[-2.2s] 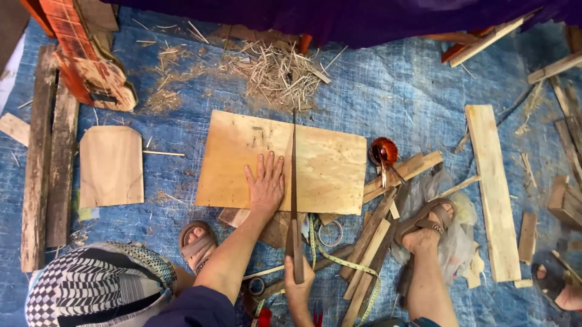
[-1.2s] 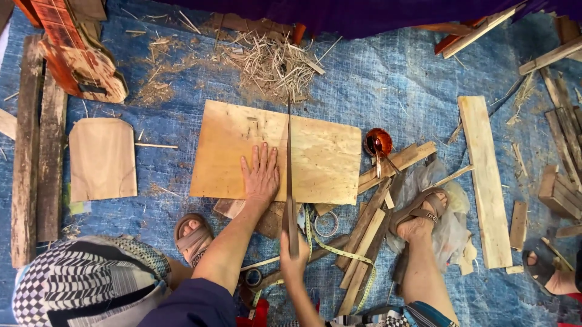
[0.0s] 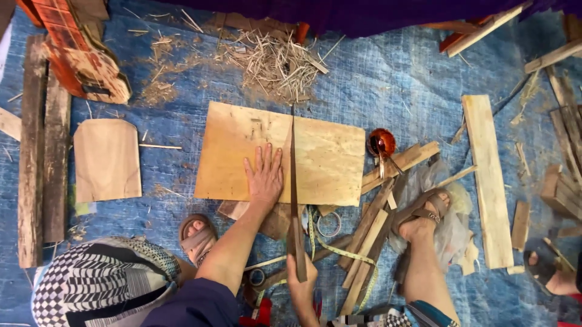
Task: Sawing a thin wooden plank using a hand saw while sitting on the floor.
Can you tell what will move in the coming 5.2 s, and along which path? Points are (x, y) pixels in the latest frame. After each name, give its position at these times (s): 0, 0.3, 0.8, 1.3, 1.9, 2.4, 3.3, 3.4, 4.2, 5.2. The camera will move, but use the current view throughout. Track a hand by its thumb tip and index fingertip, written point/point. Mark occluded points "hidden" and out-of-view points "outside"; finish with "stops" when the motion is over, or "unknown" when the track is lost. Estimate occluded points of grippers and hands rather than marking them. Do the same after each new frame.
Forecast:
hand saw with wooden handle: (294, 204) (295, 164) (295, 189) (295, 201) (296, 151) (295, 156) (295, 163) (294, 196) (295, 185) (299, 184)
left hand: (280, 168)/(280, 150) (281, 170)/(280, 151) (282, 171)/(280, 150) (281, 171)/(280, 150) (280, 169)/(281, 151) (280, 165)/(282, 147) (281, 171)/(279, 150) (280, 171)/(278, 151) (284, 167)/(281, 147) (279, 202)/(281, 178)
right hand: (291, 247)/(288, 244) (291, 217)/(287, 221) (287, 237)/(286, 237) (288, 249)/(287, 255) (292, 200)/(291, 219) (290, 199)/(286, 205) (289, 215)/(288, 222) (289, 243)/(288, 249) (286, 238)/(285, 244) (292, 233)/(288, 242)

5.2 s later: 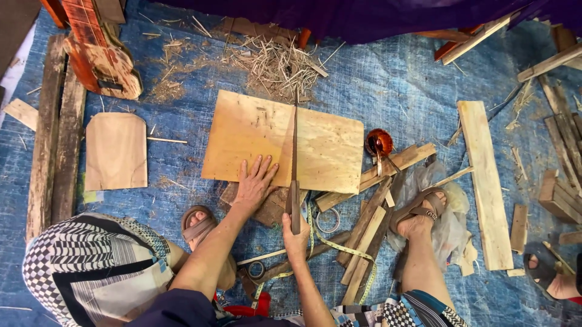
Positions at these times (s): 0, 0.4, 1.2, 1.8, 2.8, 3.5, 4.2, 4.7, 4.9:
hand saw with wooden handle: (295, 168) (294, 166) (295, 160) (294, 167) (296, 144) (298, 182) (301, 179) (302, 176) (307, 165)
left hand: (276, 188)/(278, 165) (279, 154)/(275, 138) (283, 157)/(278, 138) (282, 154)/(277, 135) (283, 155)/(279, 138) (283, 153)/(280, 135) (286, 155)/(284, 137) stops
right hand: (287, 214)/(283, 223) (289, 210)/(285, 223) (287, 206)/(286, 215) (291, 210)/(289, 217) (290, 191)/(288, 200) (295, 224)/(294, 234) (298, 225)/(296, 226) (300, 216)/(299, 220) (313, 188)/(312, 196)

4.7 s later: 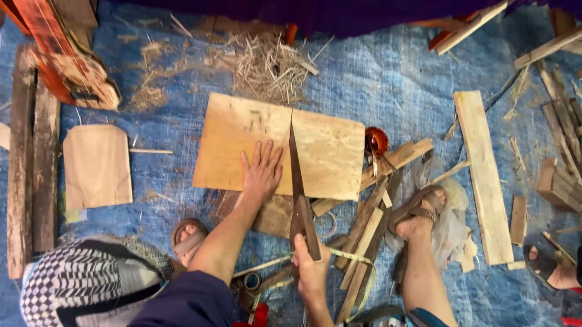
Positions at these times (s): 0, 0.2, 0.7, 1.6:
hand saw with wooden handle: (298, 191) (304, 182) (295, 178) (297, 198)
left hand: (280, 165)/(278, 145) (280, 165)/(278, 144) (281, 164)/(278, 143) (266, 163)/(262, 143)
right hand: (299, 235)/(297, 238) (311, 207)/(311, 214) (292, 221)/(290, 221) (289, 248)/(285, 254)

